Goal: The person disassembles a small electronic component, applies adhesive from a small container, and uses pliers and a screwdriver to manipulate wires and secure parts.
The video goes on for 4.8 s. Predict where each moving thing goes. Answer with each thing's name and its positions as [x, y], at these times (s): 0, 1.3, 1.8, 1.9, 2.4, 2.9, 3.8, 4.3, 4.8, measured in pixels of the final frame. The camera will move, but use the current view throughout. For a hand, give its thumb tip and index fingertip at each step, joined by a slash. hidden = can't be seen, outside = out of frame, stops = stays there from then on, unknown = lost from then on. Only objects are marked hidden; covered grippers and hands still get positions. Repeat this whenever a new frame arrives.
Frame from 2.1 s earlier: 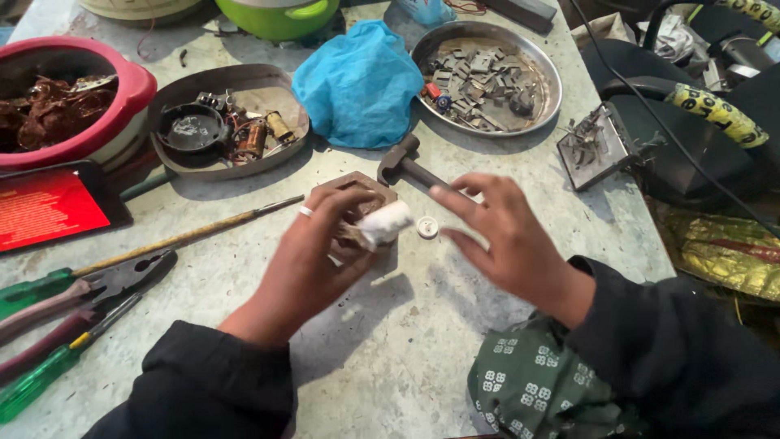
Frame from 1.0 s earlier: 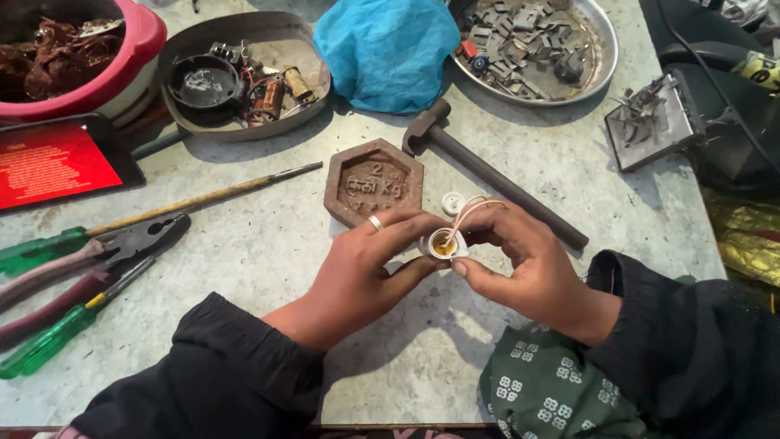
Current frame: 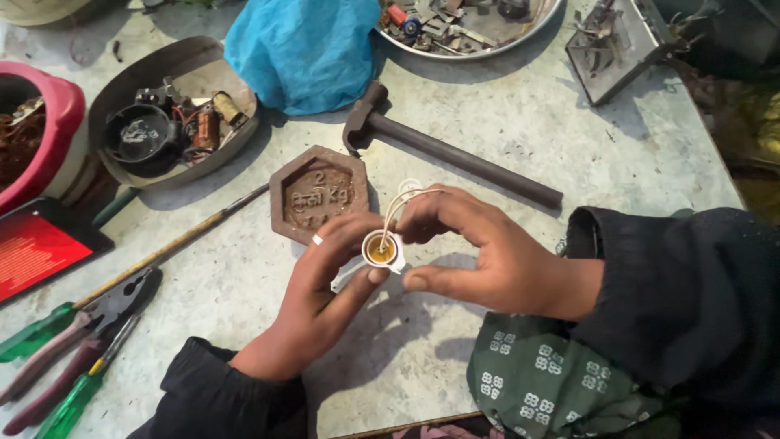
white cylindrical capacitor with wires: [383, 251] [383, 290] [389, 270] [389, 271] [407, 284] [429, 258] [309, 274] [334, 261] [363, 246]
short green-handled screwdriver: [88, 384] [88, 384] [88, 384] [88, 384] [88, 384] [88, 384] [88, 384] [100, 372] [145, 379]
left hand: [385, 273]/[386, 225] [413, 313]/[401, 259] [406, 283]/[422, 266] [411, 287]/[424, 271] [419, 309]/[432, 282] [408, 293]/[418, 259] [318, 283]/[310, 257] [139, 361]/[103, 358] [170, 362]/[157, 353]
right hand: [414, 283]/[401, 233] [431, 286]/[394, 266] [429, 283]/[401, 270] [428, 289]/[398, 271] [449, 301]/[407, 272] [439, 250]/[440, 234] [446, 239]/[426, 217] [442, 257]/[418, 238] [438, 276]/[411, 252]

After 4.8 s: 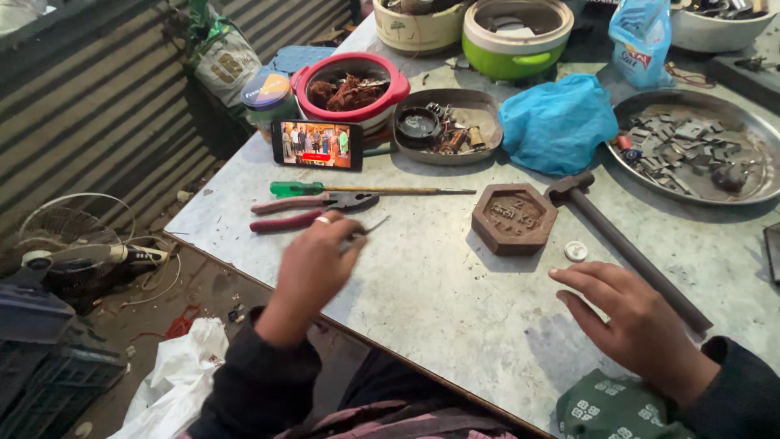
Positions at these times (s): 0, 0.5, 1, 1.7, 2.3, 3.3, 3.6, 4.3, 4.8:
white cylindrical capacitor with wires: [530, 243] [563, 242] [508, 226] [512, 220] [516, 233] [506, 226] [507, 228] [494, 233] [491, 224]
short green-handled screwdriver: [353, 238] [608, 253] [558, 265] [561, 263] [577, 275] [547, 261] [561, 273] [550, 252] [540, 259]
left hand: [366, 240]/[360, 232] [582, 218]/[591, 193] [498, 186]/[505, 171] [522, 206]/[510, 175] [499, 202]/[511, 203] [499, 218]/[502, 202] [493, 215]/[498, 204] [465, 188]/[488, 186] [467, 186]/[487, 182]
right hand: [565, 301]/[557, 271] [595, 295]/[612, 234] [568, 309]/[560, 257] [568, 302]/[561, 254] [583, 302]/[551, 266] [574, 318]/[552, 257] [555, 302]/[542, 254] [573, 305]/[552, 249] [562, 306]/[546, 256]

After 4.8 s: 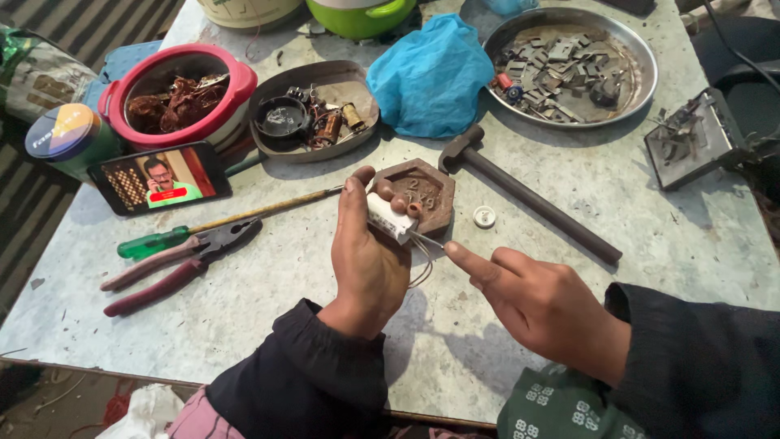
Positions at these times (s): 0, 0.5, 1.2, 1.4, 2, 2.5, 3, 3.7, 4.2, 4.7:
white cylindrical capacitor with wires: [389, 218] [400, 204] [399, 215] [399, 218] [426, 222] [420, 217] [424, 241] [433, 234] [413, 199] [474, 242]
short green-handled screwdriver: [445, 248] [472, 246] [461, 230] [468, 239] [492, 238] [461, 228] [504, 261] [527, 260] [494, 277] [489, 284]
left hand: [348, 184]/[371, 170] [404, 198]/[403, 182] [438, 214]/[415, 195] [433, 217]/[412, 182] [459, 238]/[439, 203] [450, 231]/[431, 146] [452, 265]/[483, 214] [457, 266]/[458, 201] [427, 201]/[421, 176] [470, 257]/[483, 218]
right hand: [483, 286]/[452, 241] [486, 283]/[463, 230] [494, 279]/[467, 227] [484, 281]/[465, 227] [522, 265]/[485, 231] [499, 274]/[477, 224] [506, 287]/[476, 244] [534, 284]/[511, 255] [492, 301]/[490, 268] [498, 279]/[496, 242]

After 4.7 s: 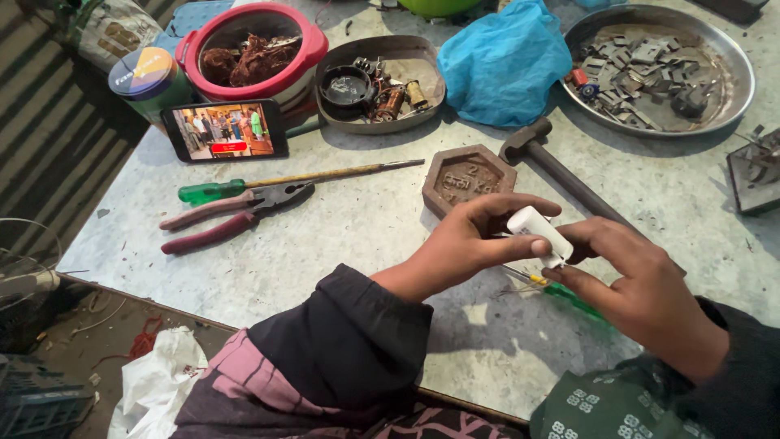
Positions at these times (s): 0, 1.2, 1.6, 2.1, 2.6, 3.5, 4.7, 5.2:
white cylindrical capacitor with wires: [540, 235] [348, 153] [466, 221] [466, 228] [478, 227] [448, 178] [315, 178] [329, 185]
blue plastic bag: [505, 65] [505, 65] [505, 65] [491, 44] [498, 26] [516, 43] [524, 78] [524, 78]
green patterned cloth: [615, 405] [615, 405] [615, 405] [615, 405] [615, 405] [615, 405] [615, 405] outside
left hand: [539, 249]/[555, 212] [357, 137]/[349, 103] [493, 232]/[496, 208] [494, 242]/[496, 220] [504, 239]/[509, 218] [475, 186]/[480, 163] [335, 176]/[315, 161] [356, 183]/[350, 171]
right hand: [558, 277]/[561, 239] [588, 235]/[591, 192] [566, 210]/[580, 158] [494, 86]/[488, 50] [540, 61]/[520, 15] [493, 88]/[505, 30] outside outside

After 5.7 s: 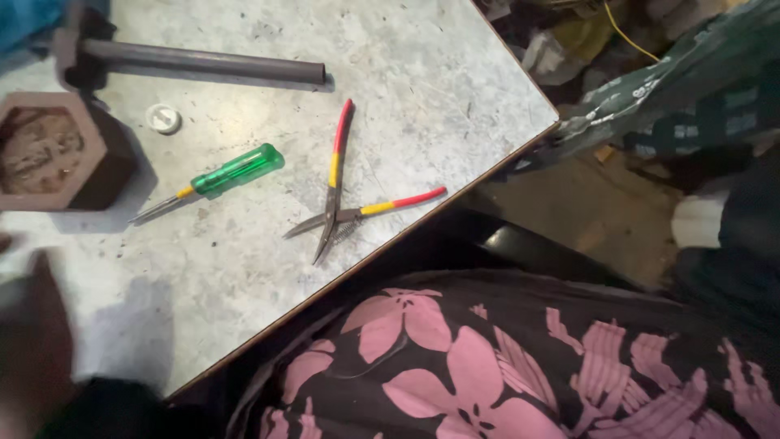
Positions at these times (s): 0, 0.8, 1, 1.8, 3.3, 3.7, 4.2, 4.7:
white cylindrical capacitor with wires: hidden hidden hidden hidden outside [17, 155] [22, 157] [12, 135]
green patterned cloth: [664, 98] [294, 119] [300, 165] [230, 170] [306, 247] stops
snips with red and yellow handles: [350, 199] [347, 289] [318, 389] outside [217, 125] [173, 142] [162, 134] [158, 114]
left hand: [128, 261]/[79, 264] [301, 294]/[288, 284] [252, 405]/[234, 388] outside outside outside outside [8, 127]/[21, 95]
right hand: [571, 108]/[551, 49] [358, 102]/[270, 34] [370, 144]/[301, 124] [321, 184]/[280, 160] [248, 179]/[148, 71] [238, 170]/[133, 90] [229, 154]/[123, 80] [228, 144]/[126, 66]

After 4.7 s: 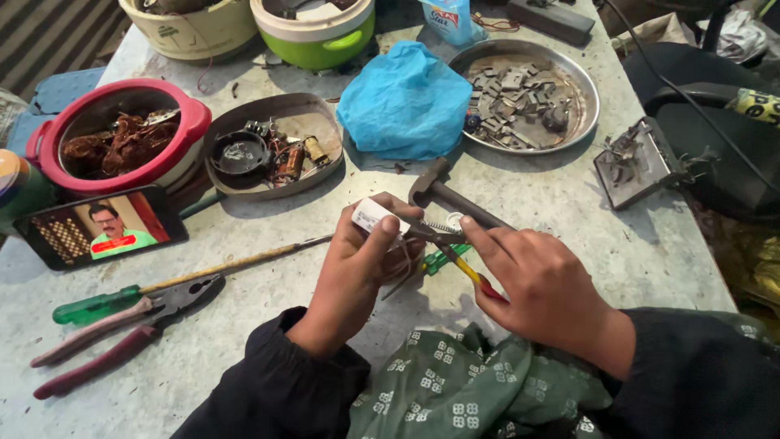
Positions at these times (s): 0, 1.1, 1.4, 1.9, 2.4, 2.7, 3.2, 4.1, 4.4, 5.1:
white cylindrical capacitor with wires: [379, 221] [400, 221] [395, 217] [364, 199] [383, 216] [390, 221] [404, 220] [396, 247] [397, 253] [400, 238]
snips with red and yellow handles: [456, 248] [464, 246] [459, 239] [458, 236] [458, 245] [462, 248] [471, 247] [466, 279] [470, 283] [464, 287]
left hand: [390, 221]/[393, 201] [418, 234]/[411, 202] [407, 223]/[411, 207] [375, 211]/[369, 182] [404, 234]/[375, 203] [408, 238]/[381, 217] [423, 241]/[401, 210] [393, 187]/[421, 210] [408, 200]/[418, 227] [447, 228]/[428, 223]
right hand: [481, 286]/[468, 219] [484, 297]/[468, 228] [477, 287]/[469, 214] [481, 293]/[469, 226] [479, 296]/[469, 220] [480, 297]/[467, 225] [485, 285]/[486, 217] [473, 314]/[454, 276] [481, 317]/[454, 286] [476, 313]/[453, 272]

